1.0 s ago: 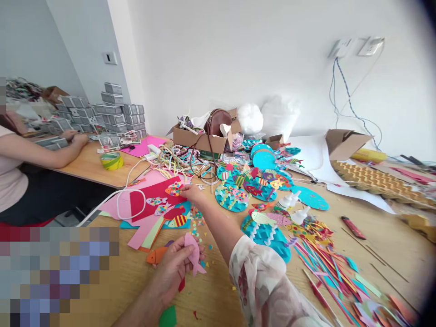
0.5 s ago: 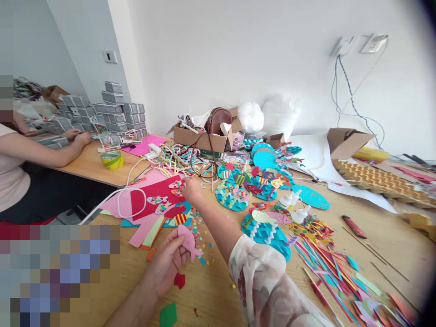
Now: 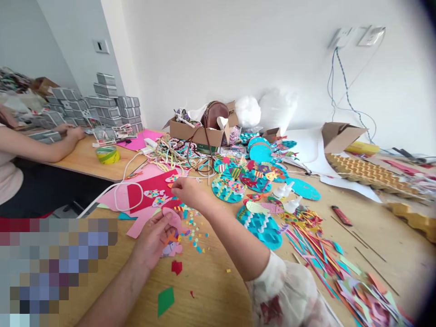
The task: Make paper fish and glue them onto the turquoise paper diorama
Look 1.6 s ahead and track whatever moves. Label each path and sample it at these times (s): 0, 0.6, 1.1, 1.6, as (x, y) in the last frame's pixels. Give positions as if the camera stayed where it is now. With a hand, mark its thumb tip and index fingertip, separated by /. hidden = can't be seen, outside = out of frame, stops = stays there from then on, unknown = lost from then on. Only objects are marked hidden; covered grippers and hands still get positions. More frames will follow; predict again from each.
pink paper fish: (173, 219) (204, 272) (206, 287) (213, 290)
left hand: (177, 212)/(175, 213) (204, 275)/(204, 259) (197, 274)/(204, 269) (206, 242)/(203, 242)
right hand: (175, 192)/(172, 194) (213, 276)/(210, 279) (273, 312)/(263, 309) outside

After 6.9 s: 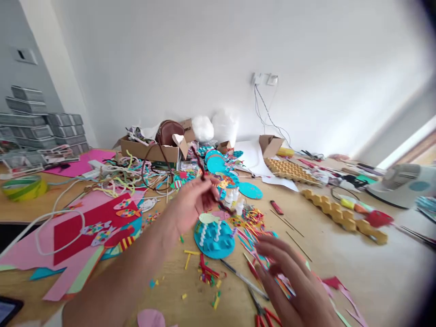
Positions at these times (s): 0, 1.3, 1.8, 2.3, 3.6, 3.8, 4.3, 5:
dark brown pipe cleaner: (211, 189) (232, 273) outside outside (225, 279) (222, 283) (212, 289) (209, 283)
left hand: (213, 181)/(218, 183) (193, 279)/(184, 299) outside outside (190, 269)/(187, 280) (198, 274)/(200, 266) (195, 252)/(191, 260) (184, 241)/(180, 245)
right hand: (259, 270)/(251, 246) (290, 272)/(300, 292) outside outside (250, 295)/(253, 315) (243, 299)/(245, 319) (229, 314)/outside (222, 312)/outside

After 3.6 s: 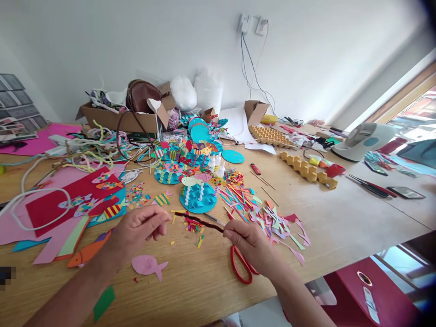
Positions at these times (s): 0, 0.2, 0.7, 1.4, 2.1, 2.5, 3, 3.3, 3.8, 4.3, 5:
dark brown pipe cleaner: (203, 223) (200, 226) (191, 230) (187, 226) (175, 225) (180, 226) (191, 225) (195, 223) (194, 225) (194, 225) (197, 224)
left hand: (171, 219)/(170, 228) (177, 220)/(180, 216) (173, 204)/(171, 212) (160, 195)/(158, 200) (150, 181)/(146, 187) (154, 189)/(156, 194) (170, 201)/(174, 207) (173, 199)/(178, 205) (185, 207)/(186, 212) (181, 203)/(179, 211) (181, 202)/(183, 203)
right hand: (223, 230)/(226, 243) (217, 234)/(220, 247) (206, 245)/(206, 257) (200, 244)/(204, 260) (207, 254)/(213, 273) (219, 252)/(214, 243) (194, 230)/(201, 247) (197, 228)/(196, 239) (197, 232)/(199, 247) (198, 230)/(202, 244) (199, 227)/(199, 237)

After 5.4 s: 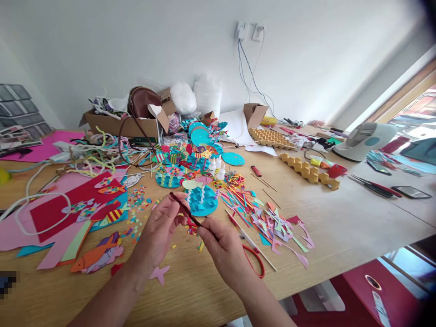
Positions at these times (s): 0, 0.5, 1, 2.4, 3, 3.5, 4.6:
dark brown pipe cleaner: (198, 223) (196, 227) (195, 220) (186, 215) (183, 214) (177, 211) (165, 215)
left hand: (183, 204)/(188, 202) (196, 220)/(196, 227) (190, 211)/(188, 214) (194, 217)/(195, 222) (194, 220)/(197, 222) (189, 217)/(190, 219) (184, 217)/(187, 217)
right hand: (198, 229)/(201, 242) (197, 229)/(197, 240) (202, 226)/(206, 239) (196, 225)/(200, 238) (197, 222)/(199, 235) (196, 227)/(201, 239) (191, 225)/(193, 236)

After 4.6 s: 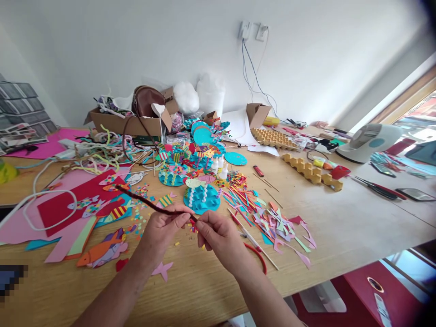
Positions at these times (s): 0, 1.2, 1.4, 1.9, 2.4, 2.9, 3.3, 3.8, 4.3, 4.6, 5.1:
dark brown pipe cleaner: (170, 213) (156, 196) (164, 187) (144, 195) (152, 190) (166, 193) (168, 208) (191, 225) (194, 228) (196, 228) (201, 232)
left hand: (189, 214)/(192, 214) (195, 219)/(198, 218) (196, 219)/(196, 221) (186, 209)/(184, 211) (187, 208)/(184, 211) (176, 201)/(177, 199) (162, 197)/(165, 196) (192, 216)/(195, 220) (197, 224)/(199, 226) (200, 226)/(200, 231) (201, 230)/(209, 233)
right hand: (195, 222)/(197, 234) (200, 222)/(204, 232) (201, 222)/(205, 231) (198, 224)/(198, 236) (198, 219)/(197, 229) (202, 235)/(208, 249) (210, 234)/(214, 247) (217, 195)/(217, 198) (208, 200)/(203, 200) (207, 203)/(206, 205) (209, 203)/(214, 209)

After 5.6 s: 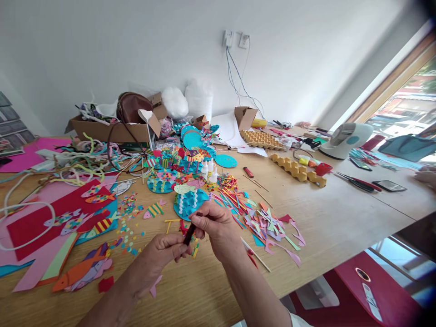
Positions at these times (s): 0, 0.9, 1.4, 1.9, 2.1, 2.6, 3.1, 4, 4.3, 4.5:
dark brown pipe cleaner: (189, 236) (191, 223) (197, 228) (199, 239) (199, 236) (197, 238) (198, 239) (201, 236) (208, 228) (204, 228)
left hand: (191, 247)/(193, 253) (184, 235)/(185, 231) (182, 244)/(183, 240) (185, 250)/(181, 255) (185, 247)/(178, 252) (180, 242)/(177, 246) (179, 241)/(178, 244) (177, 239)/(176, 241) (179, 240)/(180, 235) (178, 234)/(178, 230)
right hand: (191, 218)/(197, 222) (208, 202)/(205, 207) (217, 201)/(215, 205) (216, 218)/(212, 219) (217, 218)/(214, 220) (217, 222)/(213, 223) (219, 227)/(218, 225) unknown

